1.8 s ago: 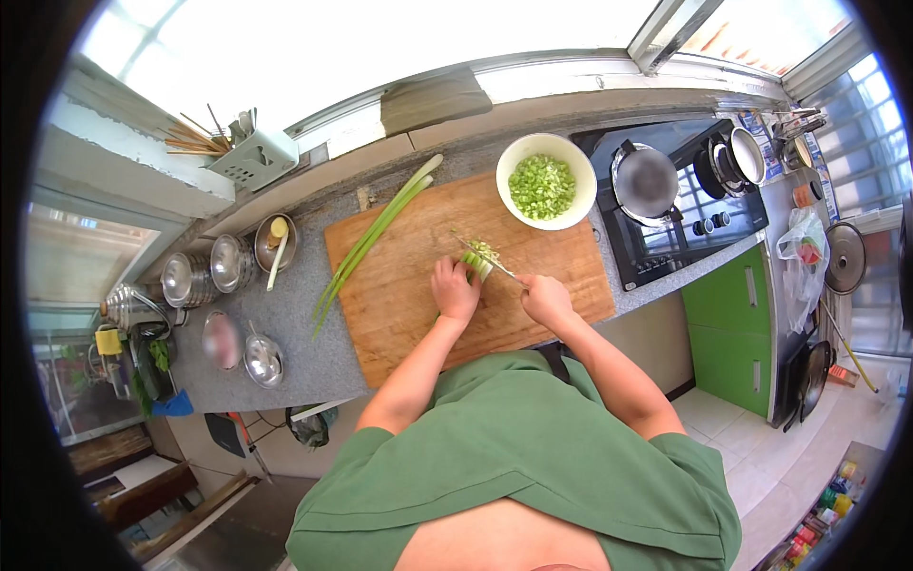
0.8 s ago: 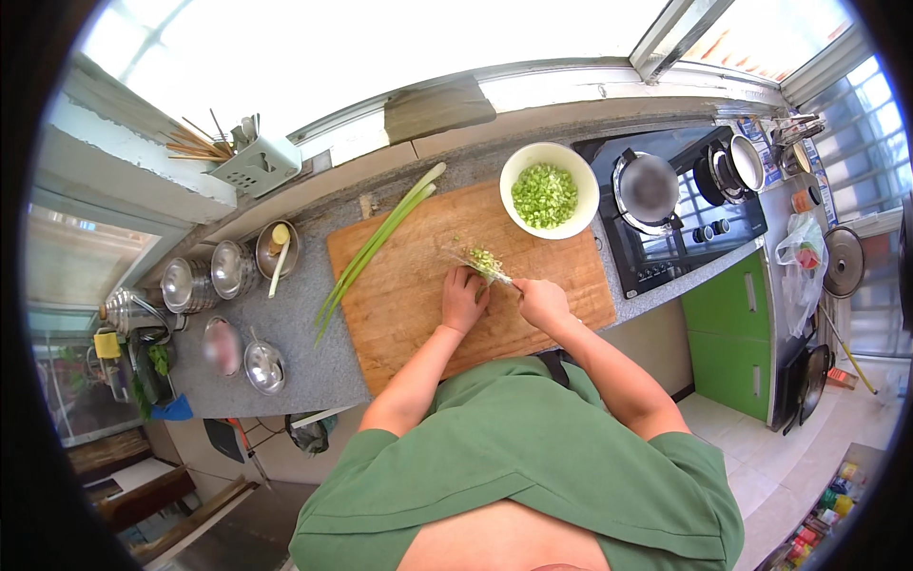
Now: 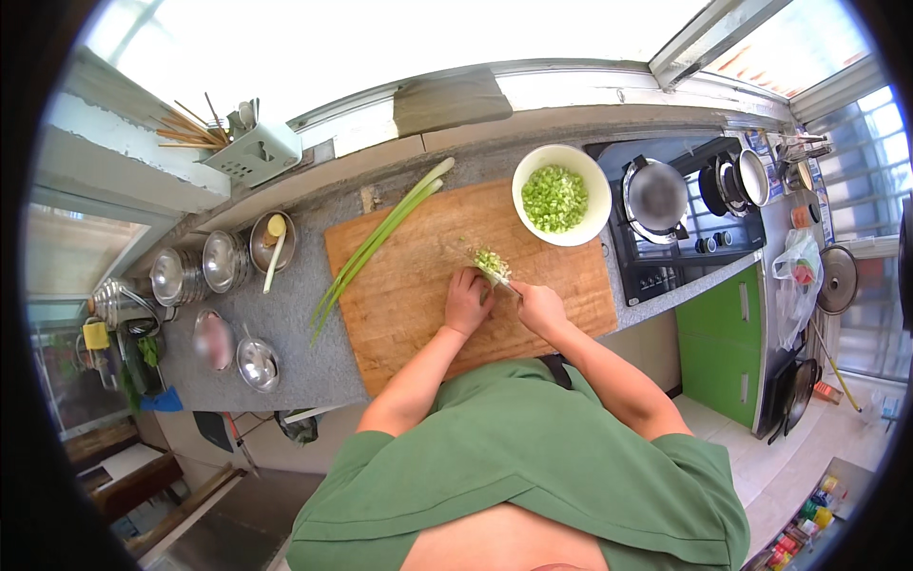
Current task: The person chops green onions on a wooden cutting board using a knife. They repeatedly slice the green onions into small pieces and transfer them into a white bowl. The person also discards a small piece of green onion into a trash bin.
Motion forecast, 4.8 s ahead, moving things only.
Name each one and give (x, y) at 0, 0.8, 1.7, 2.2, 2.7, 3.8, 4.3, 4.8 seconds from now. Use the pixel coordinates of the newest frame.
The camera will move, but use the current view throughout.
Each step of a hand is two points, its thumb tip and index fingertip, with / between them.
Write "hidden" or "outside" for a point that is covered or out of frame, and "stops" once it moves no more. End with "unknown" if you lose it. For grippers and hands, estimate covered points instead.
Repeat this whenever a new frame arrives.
steel kitchen cleaver: (488, 273) (486, 275) (486, 273) (480, 267) (478, 261) (501, 259) (489, 277) (478, 277)
left hand: (490, 292)/(486, 286) (488, 291)/(484, 286) (488, 291)/(485, 287) (487, 291)/(484, 287) (487, 291)/(484, 287) (460, 258)/(459, 254) (479, 294)/(474, 286) (483, 294)/(479, 287)
right hand: (523, 299)/(511, 287) (519, 300)/(508, 288) (522, 303)/(511, 296) (519, 306)/(508, 293) (514, 300)/(508, 296) (532, 302)/(527, 298) (521, 305)/(511, 297) (519, 308)/(513, 301)

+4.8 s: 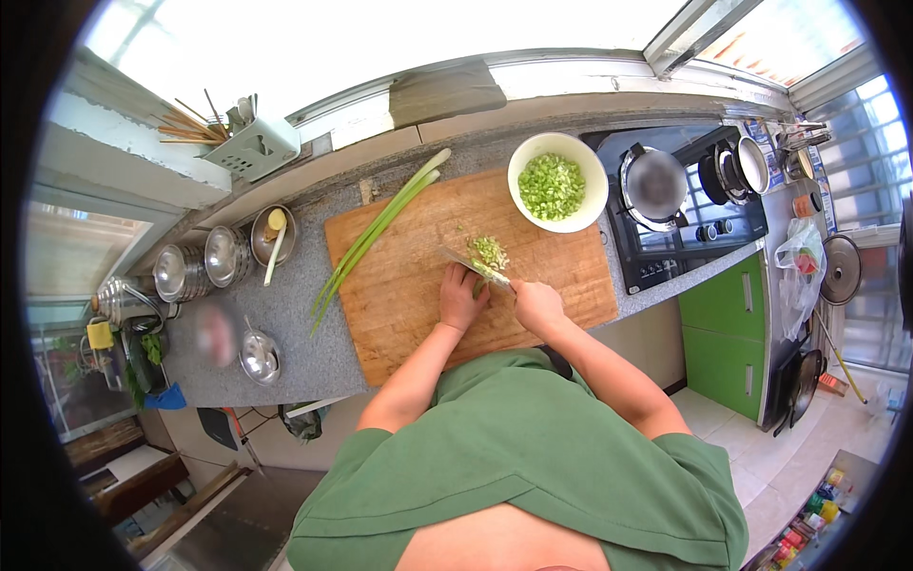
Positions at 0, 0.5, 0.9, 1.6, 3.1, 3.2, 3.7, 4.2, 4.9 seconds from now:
steel kitchen cleaver: (478, 267) (481, 265) (476, 267) (474, 265) (469, 261) (469, 261) (479, 247) (483, 267) (481, 265)

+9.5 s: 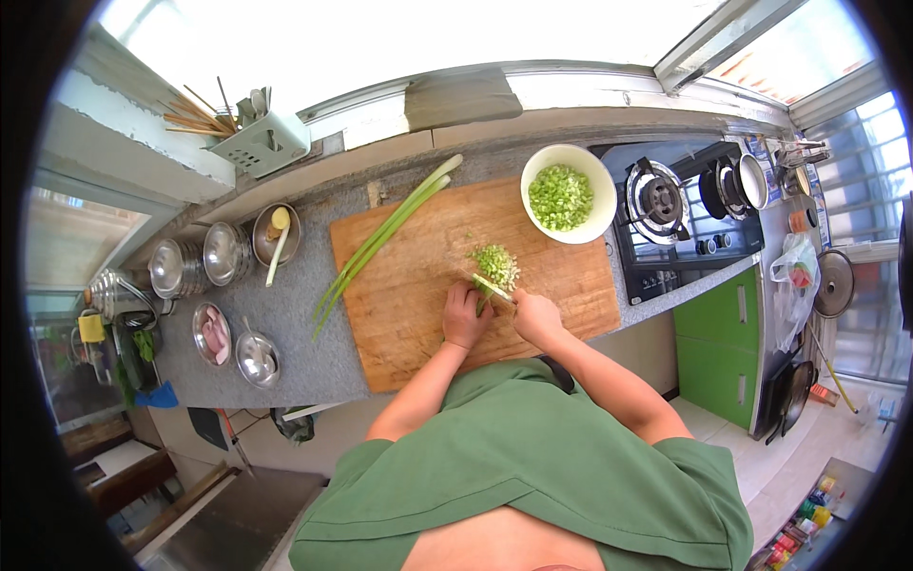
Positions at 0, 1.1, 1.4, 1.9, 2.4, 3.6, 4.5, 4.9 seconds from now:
steel kitchen cleaver: (486, 284) (475, 267) (480, 283) (472, 274) (468, 275) (475, 274) stops
right hand: (520, 309)/(518, 304) (508, 306)/(506, 297) (513, 310)/(510, 303) (509, 310)/(508, 301) (502, 306)/(502, 300) (514, 304)/(510, 297) stops

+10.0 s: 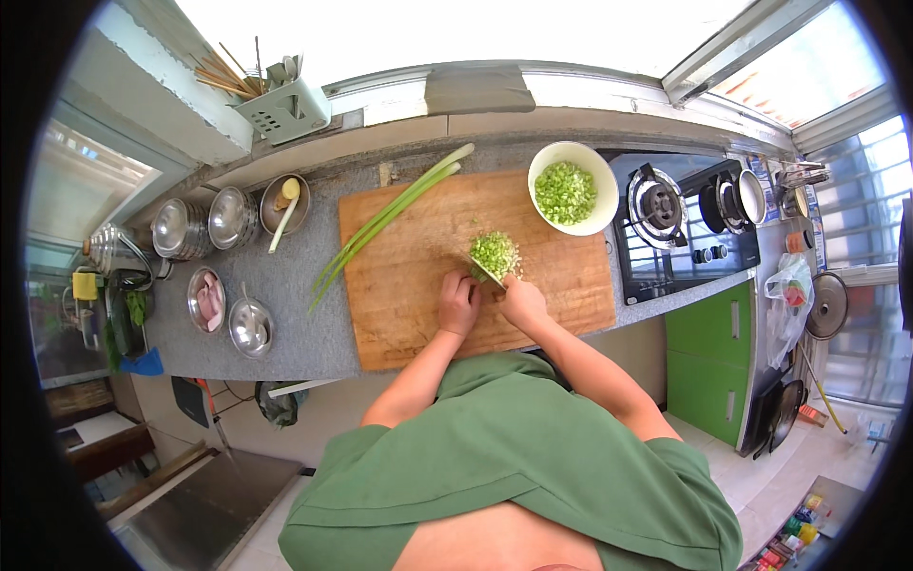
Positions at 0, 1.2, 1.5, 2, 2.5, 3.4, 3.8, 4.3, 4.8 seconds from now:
steel kitchen cleaver: (481, 267) (468, 264) (472, 263) (473, 276) (468, 270) (464, 274) (470, 282) (460, 275) (463, 274)
bunch of short-cut green onion stalks: (475, 280) (474, 285) (473, 283) (470, 287) (470, 286) (469, 293) (467, 294) (462, 296) (460, 297)

